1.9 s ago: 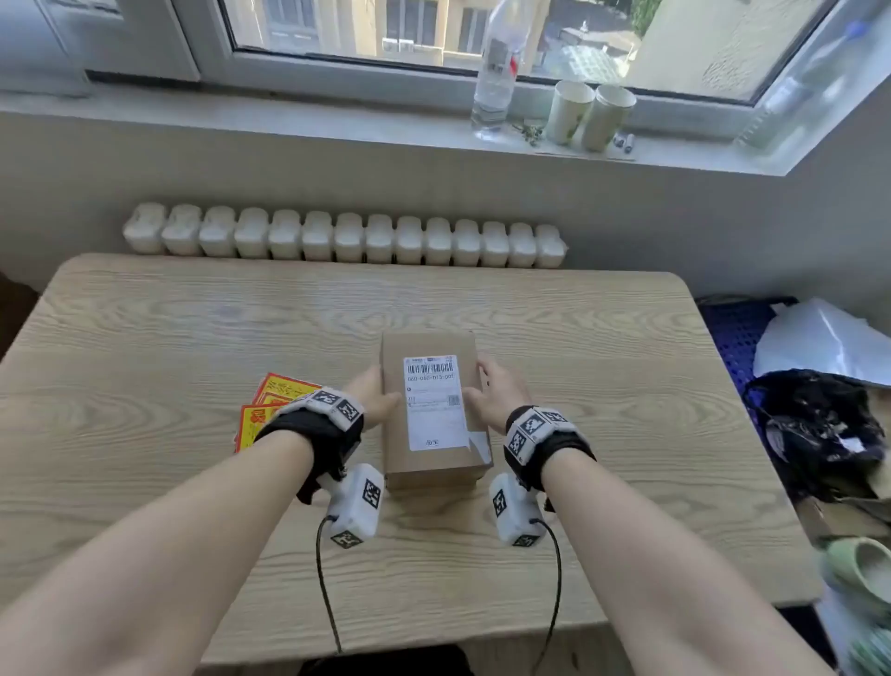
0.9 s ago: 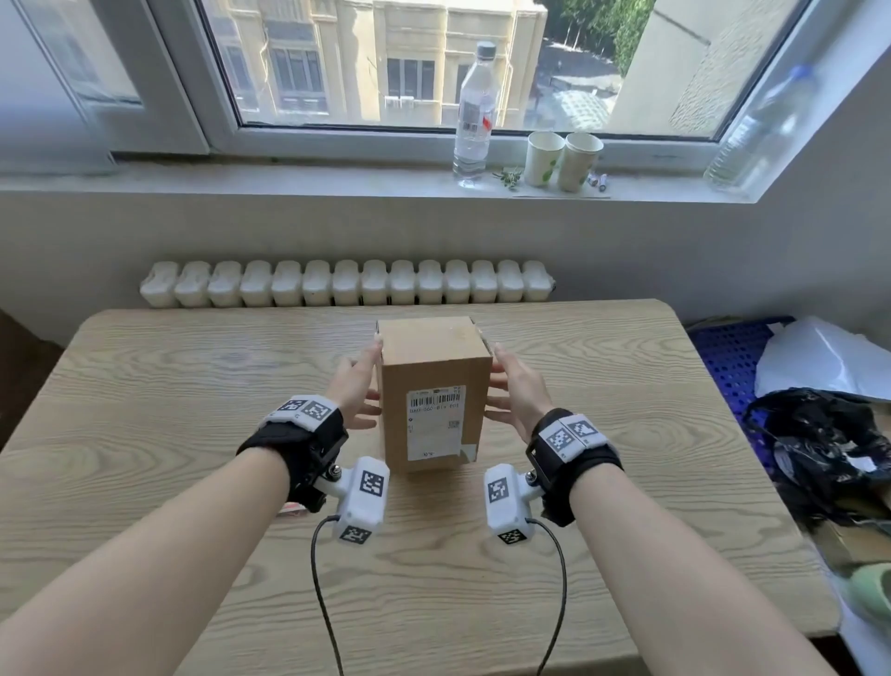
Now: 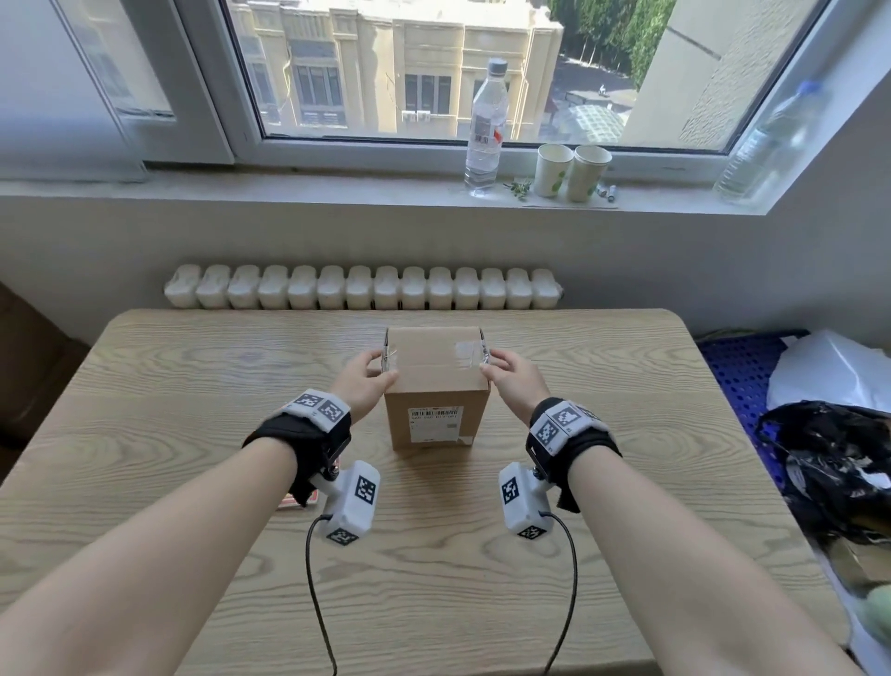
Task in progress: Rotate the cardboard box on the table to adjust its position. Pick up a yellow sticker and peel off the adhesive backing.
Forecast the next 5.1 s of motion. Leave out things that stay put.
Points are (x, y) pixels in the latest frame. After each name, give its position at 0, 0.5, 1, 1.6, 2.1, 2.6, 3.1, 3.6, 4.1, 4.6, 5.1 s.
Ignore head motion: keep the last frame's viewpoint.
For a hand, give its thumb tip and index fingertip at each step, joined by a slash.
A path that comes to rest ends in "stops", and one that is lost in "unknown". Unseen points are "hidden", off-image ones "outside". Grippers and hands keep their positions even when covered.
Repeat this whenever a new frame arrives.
yellow and red fragile sticker: (277, 466) (277, 466) (277, 466) (278, 469) (290, 470) (287, 472) (287, 438) (295, 402) (286, 381) (281, 377) (292, 379)
left hand: (396, 372)/(385, 353) (317, 366)/(320, 334) (198, 437)/(214, 409) (228, 497)/(252, 471) (238, 518)/(266, 483) (230, 513)/(261, 485) (236, 430)/(242, 412) (259, 370)/(269, 369) (257, 358)/(255, 357) (267, 354)/(293, 334) (292, 368)/(305, 338)
right hand: (480, 366)/(486, 351) (406, 348)/(405, 321) (281, 412)/(280, 386) (297, 489)/(313, 460) (304, 488)/(327, 463) (309, 487)/(317, 479) (321, 441)/(316, 434) (332, 390)/(332, 385) (330, 367)/(332, 365) (298, 344)/(311, 332) (296, 347)/(305, 337)

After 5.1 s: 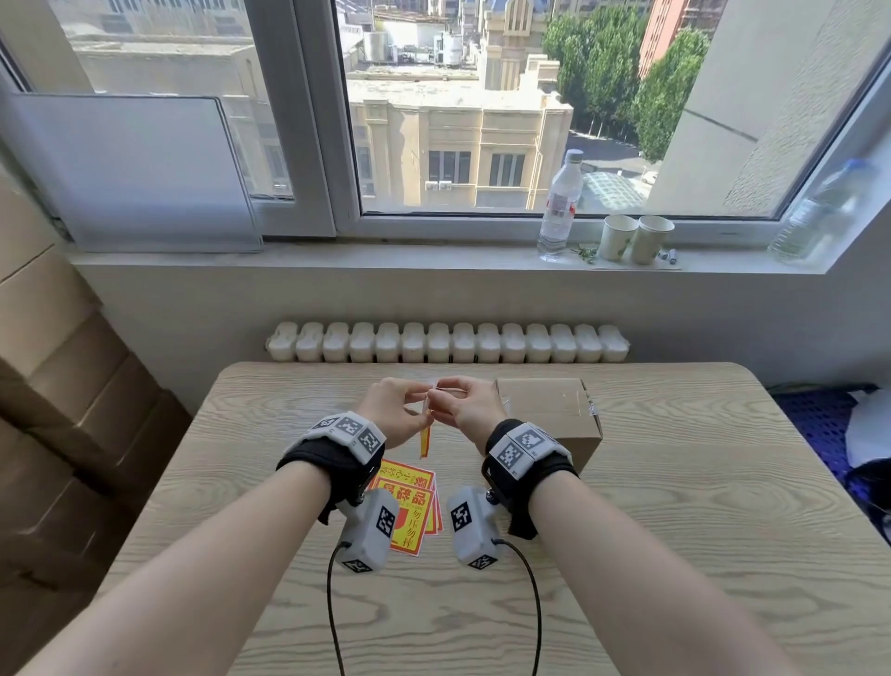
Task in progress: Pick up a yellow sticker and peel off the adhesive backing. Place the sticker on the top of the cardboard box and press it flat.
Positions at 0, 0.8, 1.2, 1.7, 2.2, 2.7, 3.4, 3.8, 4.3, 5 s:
yellow and red fragile sticker: (425, 425) (436, 420) (434, 423) (434, 420) (437, 414) (455, 411) (492, 416) (462, 418) (428, 469) (429, 446)
white translucent backing paper: hidden hidden (426, 414) (427, 419) (419, 414) (408, 403) (387, 402) (391, 451) (390, 526) (401, 545)
left hand: (431, 414)/(437, 387) (440, 395)/(439, 384) (429, 401)/(436, 395) (428, 400)/(426, 391) (411, 383)/(412, 386) (384, 374)/(386, 380) (359, 377)/(363, 379) (357, 422)/(365, 422) (357, 500)/(363, 500) (424, 481)/(405, 466)
right hand: (431, 395)/(432, 387) (439, 390)/(435, 388) (435, 397)/(430, 396) (440, 395)/(440, 395) (452, 393)/(452, 399) (481, 394)/(480, 397) (515, 396)/(513, 398) (480, 396)/(479, 398) (443, 445)/(441, 449) (449, 429)/(444, 415)

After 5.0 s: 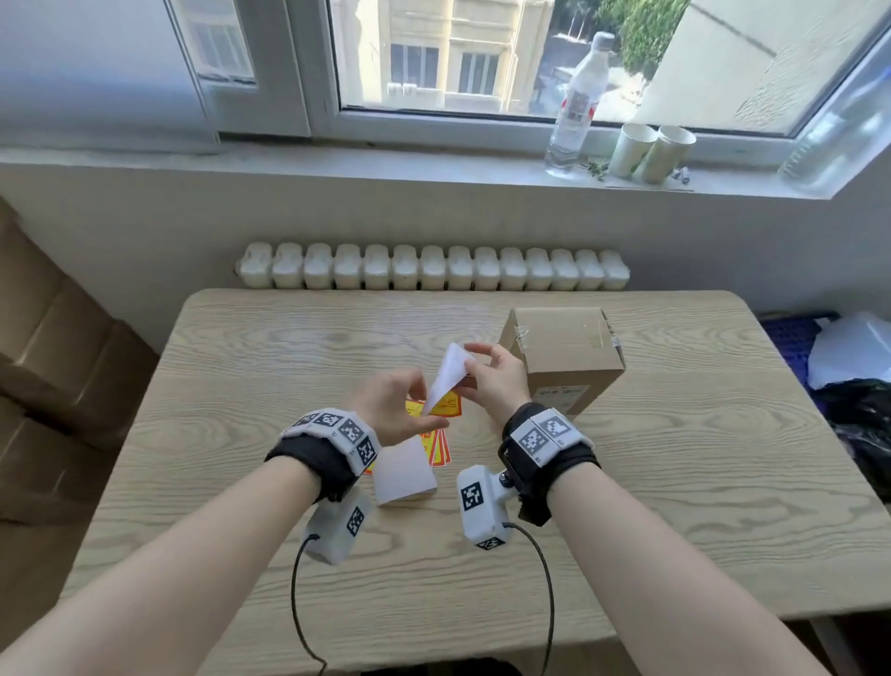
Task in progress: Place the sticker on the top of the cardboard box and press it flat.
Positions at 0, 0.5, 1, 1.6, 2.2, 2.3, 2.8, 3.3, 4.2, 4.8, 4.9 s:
yellow and red fragile sticker: (445, 382) (444, 346) (507, 327) (564, 327) (568, 334) (567, 334) (566, 334) (564, 334) (569, 333) (560, 340) (562, 339)
left hand: (445, 419)/(421, 403) (406, 329)/(411, 326) (467, 307)/(473, 304) (534, 333)/(511, 310) (544, 328)/(517, 315) (543, 328)/(514, 314) (543, 331)/(516, 318) (539, 331)/(512, 320) (561, 325)/(554, 306) (561, 348)/(541, 307) (559, 349)/(540, 307)
right hand: (466, 363)/(460, 349) (493, 312)/(479, 308) (553, 311)/(551, 309) (596, 318)/(599, 317) (590, 322)/(608, 322) (589, 323)/(608, 322) (584, 330)/(606, 322) (585, 329)/(603, 322) (580, 322)/(569, 313) (570, 347)/(567, 310) (576, 344)/(573, 308)

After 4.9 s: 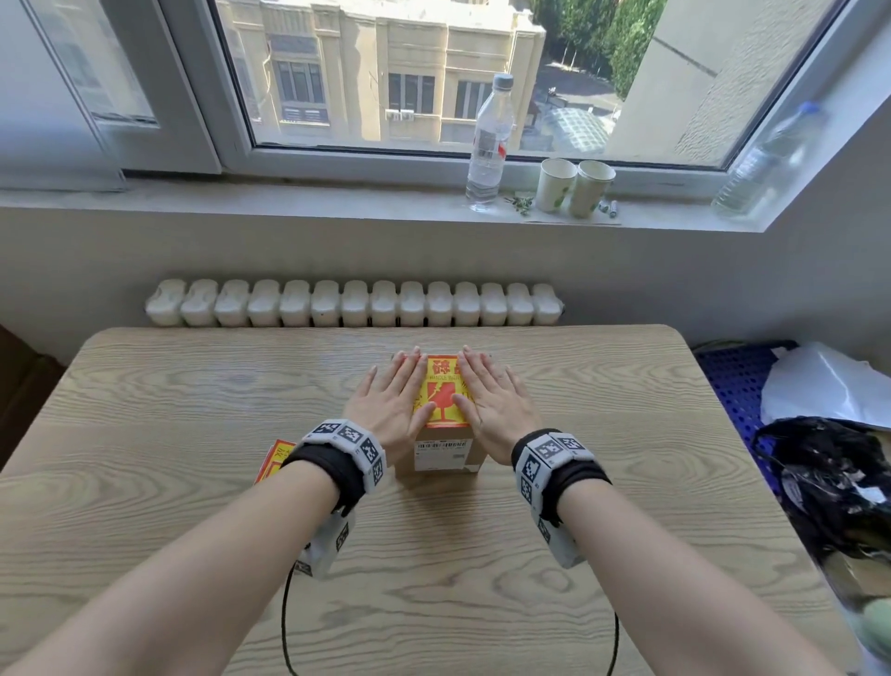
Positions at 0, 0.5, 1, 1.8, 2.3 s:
right hand: (455, 394)/(460, 354) (439, 417)/(439, 364) (445, 404)/(447, 362) (446, 394)/(447, 353) (456, 396)/(463, 355)

